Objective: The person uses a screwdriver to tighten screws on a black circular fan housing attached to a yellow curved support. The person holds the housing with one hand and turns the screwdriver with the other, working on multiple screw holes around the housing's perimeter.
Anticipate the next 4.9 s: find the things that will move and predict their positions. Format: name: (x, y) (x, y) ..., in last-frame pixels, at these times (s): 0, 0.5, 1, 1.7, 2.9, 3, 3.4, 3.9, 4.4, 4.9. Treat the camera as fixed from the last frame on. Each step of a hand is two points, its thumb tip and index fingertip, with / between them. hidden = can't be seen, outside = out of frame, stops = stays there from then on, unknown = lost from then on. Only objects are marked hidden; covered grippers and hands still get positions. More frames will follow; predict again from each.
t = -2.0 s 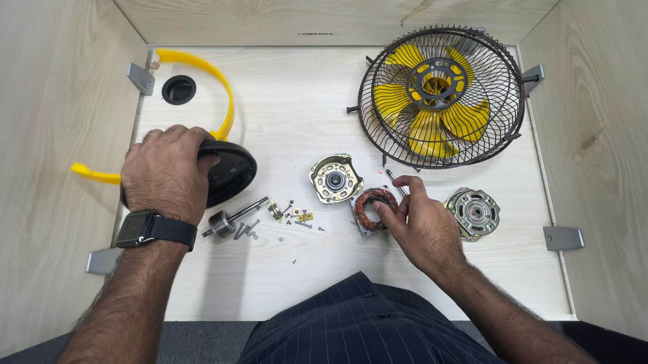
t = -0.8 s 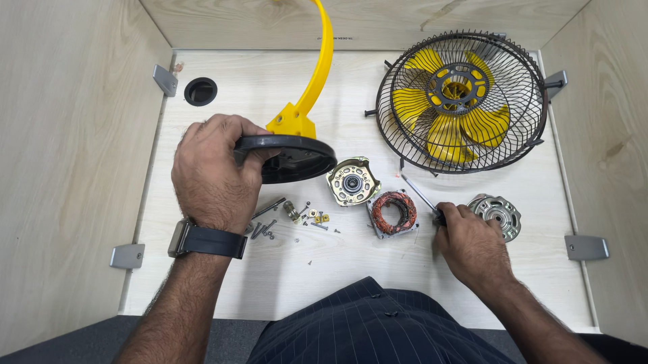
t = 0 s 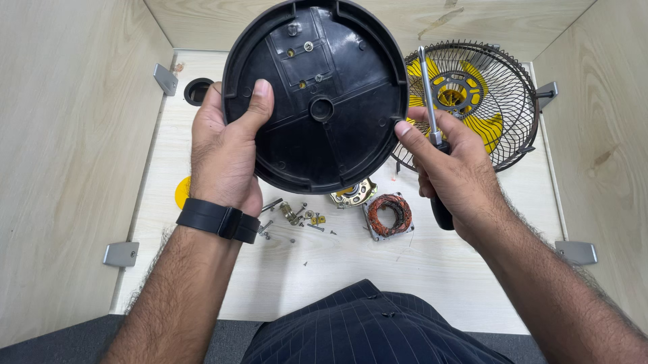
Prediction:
black round fan base with yellow curved support: (316, 98) (333, 102) (335, 125) (320, 114) (328, 122) (330, 127) (341, 141) (356, 139) (343, 149) (321, 141)
black-handled screwdriver: (438, 145) (437, 150) (431, 169) (417, 152) (413, 158) (417, 157) (425, 167) (444, 167) (439, 173) (411, 173)
small silver screw: (318, 78) (339, 81) (343, 104) (335, 96) (340, 105) (342, 110) (350, 123) (365, 123) (355, 131) (334, 121)
left hand: (264, 87)/(261, 85) (224, 69)/(286, 95) (295, 112)/(311, 117) (288, 94)/(300, 88) (322, 87)/(328, 69) (321, 87)/(331, 82) (330, 96)/(341, 93) (349, 105)/(351, 90) (331, 113)/(339, 94) (299, 91)/(318, 90)
right hand: (403, 128)/(412, 117) (416, 132)/(406, 153) (410, 150)/(399, 165) (416, 168)/(410, 144) (424, 170)/(433, 189) (427, 179)/(439, 172) (432, 173)/(445, 183) (441, 186)/(462, 162) (442, 196)/(459, 169) (413, 197)/(429, 184)

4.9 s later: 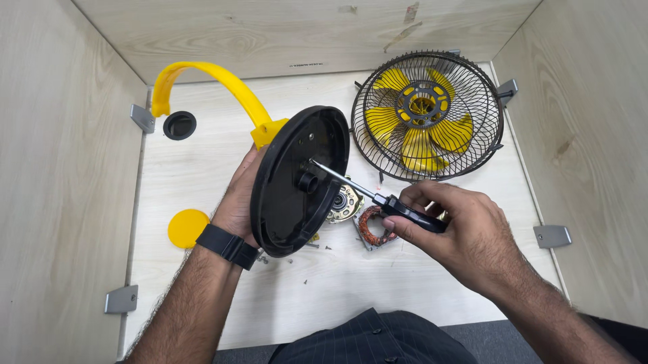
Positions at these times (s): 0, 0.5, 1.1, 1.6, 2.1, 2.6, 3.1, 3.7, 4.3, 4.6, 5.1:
black round fan base with yellow curved support: (301, 181) (306, 187) (319, 186) (315, 175) (317, 178) (320, 192) (318, 197) (319, 187) (307, 186) (314, 186) (319, 191)
black-handled screwdriver: (386, 203) (390, 201) (401, 197) (394, 195) (401, 196) (409, 194) (404, 203) (407, 193) (398, 196) (402, 193) (407, 194)
small silver screw: (311, 161) (318, 167) (325, 166) (321, 157) (323, 159) (327, 171) (326, 177) (326, 164) (316, 168) (321, 166) (328, 172)
left hand: (275, 141)/(294, 132) (295, 144)/(307, 137) (303, 149)/(314, 144) (299, 136)/(311, 126) (296, 143)/(312, 139) (298, 154)/(311, 144) (296, 159)/(307, 153) (297, 149)/(308, 144) (278, 148)/(296, 141) (284, 148)/(302, 141) (292, 152)/(307, 146)
right hand: (389, 226)/(404, 209) (401, 217)/(410, 207) (417, 213)/(426, 214) (408, 218)/(420, 207) (421, 218)/(433, 204) (431, 211)/(443, 208) (429, 227)/(441, 212) (436, 208)/(445, 208) (421, 214)/(424, 202) (431, 200)/(431, 198) (427, 221)/(441, 198)

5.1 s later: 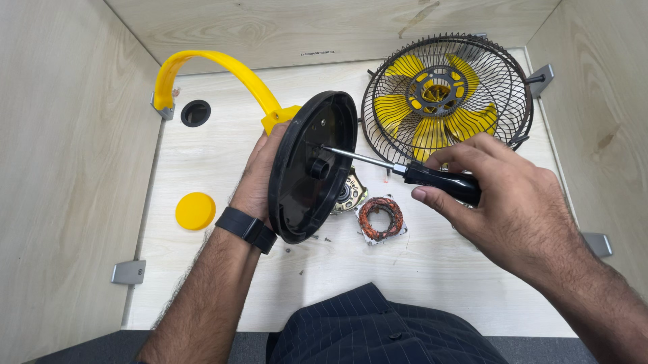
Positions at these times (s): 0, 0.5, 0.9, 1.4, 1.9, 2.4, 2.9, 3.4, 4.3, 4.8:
black round fan base with yellow curved support: (313, 167) (314, 166) (309, 152) (313, 156) (315, 164) (320, 158) (318, 160) (314, 168) (322, 150) (311, 148)
black-handled screwdriver: (408, 172) (411, 176) (400, 174) (407, 171) (410, 166) (416, 165) (417, 153) (405, 164) (418, 149) (405, 160)
small silver screw: (323, 148) (324, 146) (321, 135) (324, 137) (329, 146) (331, 138) (328, 139) (324, 150) (332, 133) (320, 130)
left hand: (281, 122)/(303, 121) (285, 121)/(306, 120) (274, 105)/(300, 107) (282, 107)/(304, 113) (291, 116)/(311, 117) (297, 108)/(315, 109) (296, 110)/(312, 110) (295, 119)/(312, 117) (300, 108)/(315, 108) (286, 104)/(305, 103)
right hand: (428, 200)/(447, 177) (427, 200)/(443, 175) (436, 190)/(441, 190) (451, 175)/(460, 193) (459, 159)/(462, 159) (546, 117)/(472, 147) (486, 133)/(486, 151) (524, 88)/(514, 100) (539, 109)/(527, 127) (489, 127)/(456, 179)

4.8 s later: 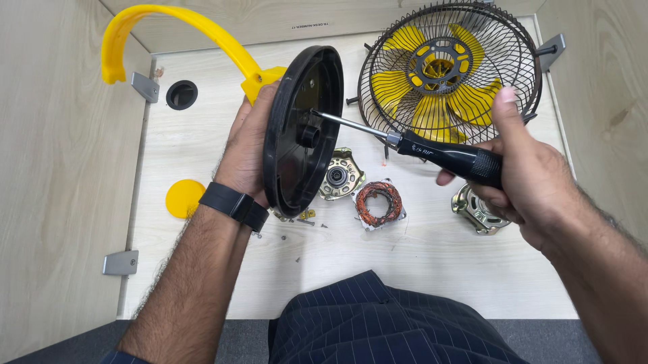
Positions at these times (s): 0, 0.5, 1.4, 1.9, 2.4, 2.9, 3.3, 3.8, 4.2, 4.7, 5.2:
black round fan base with yellow curved support: (304, 131) (309, 156) (299, 141) (314, 144) (310, 148) (330, 161) (315, 155) (316, 152) (322, 149) (312, 164) (315, 161)
black-handled screwdriver: (405, 143) (413, 135) (406, 131) (422, 141) (415, 137) (442, 145) (419, 150) (422, 132) (431, 138) (413, 149) (422, 143)
small silver screw: (313, 111) (319, 134) (308, 120) (325, 122) (320, 125) (340, 139) (325, 133) (325, 129) (332, 126) (322, 143) (324, 141)
left hand: (273, 83)/(296, 81) (285, 104)/(302, 101) (267, 95)/(289, 90) (279, 96)/(300, 92) (283, 96)/(302, 100) (312, 113)/(321, 107) (292, 105)/(307, 105) (291, 100)/(306, 99) (301, 98)/(313, 98) (292, 116)/(307, 117) (289, 114)/(305, 114)
right hand: (498, 105)/(460, 163) (465, 141)/(477, 125) (457, 147)/(464, 130) (545, 107)/(509, 103) (477, 131)/(478, 143) (607, 46)/(586, 68) (525, 103)/(488, 170) (478, 144)/(489, 119) (552, 92)/(534, 103) (473, 152)/(470, 147) (551, 67)/(534, 78)

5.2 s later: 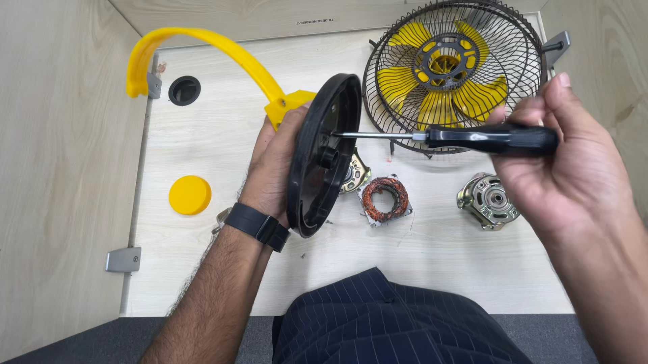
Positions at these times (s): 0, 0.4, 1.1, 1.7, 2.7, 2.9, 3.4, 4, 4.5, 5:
black round fan base with yellow curved support: (324, 155) (324, 149) (326, 142) (317, 146) (324, 132) (337, 140) (331, 147) stops
black-handled screwdriver: (432, 136) (432, 147) (443, 123) (415, 152) (429, 136) (441, 139) (433, 153) (444, 120) (438, 141) (444, 117)
small silver screw: (333, 134) (331, 126) (337, 117) (324, 129) (329, 114) (343, 120) (338, 126) (341, 122) stops
left hand: (300, 106)/(314, 108) (302, 101)/(314, 98) (292, 91)/(313, 98) (291, 97)/(305, 98) (301, 86)/(312, 83) (320, 90)/(325, 83) (309, 97)/(318, 91) (309, 94)/(317, 93) (297, 92)/(317, 90) (308, 92)/(320, 87)
right hand: (564, 58)/(547, 70) (525, 112)/(494, 161) (553, 84)/(578, 71) (486, 148)/(474, 174) (489, 157)/(493, 149) (506, 128)/(514, 124) (534, 114)/(480, 155) (502, 128)/(529, 112) (553, 111)/(511, 128) (487, 130)/(498, 112)

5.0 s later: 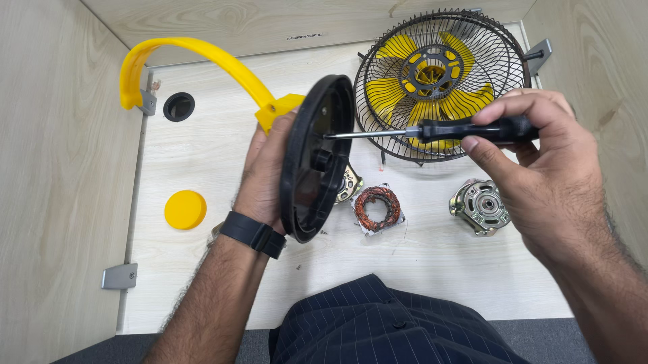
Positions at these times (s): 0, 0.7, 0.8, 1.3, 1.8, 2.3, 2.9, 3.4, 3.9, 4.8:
black round fan base with yellow curved support: (318, 159) (313, 156) (308, 154) (317, 158) (330, 169) (343, 166) (346, 160) (346, 156) (350, 160) (351, 147)
black-handled screwdriver: (424, 130) (417, 151) (410, 155) (416, 173) (434, 178) (399, 145) (403, 139) (400, 144) (401, 143) (414, 138)
small silver screw: (325, 136) (321, 134) (315, 133) (324, 137) (336, 147) hidden hidden hidden hidden hidden
left hand: (292, 111)/(306, 104) (283, 111)/(300, 113) (275, 108)/(294, 108) (286, 111)/(309, 111) (292, 126)/(315, 126) (310, 118)/(339, 119) (317, 108)/(344, 113) (309, 103)/(342, 108) (317, 103)/(357, 110) (310, 100)/(339, 103)
right hand: (466, 142)/(475, 125) (518, 120)/(471, 147) (501, 124)/(477, 176) (441, 205)/(449, 164) (396, 178)/(419, 201) (354, 143)/(357, 147) (362, 139)/(369, 141) (362, 138)/(367, 135) (369, 146)/(380, 136) (366, 131)/(370, 134)

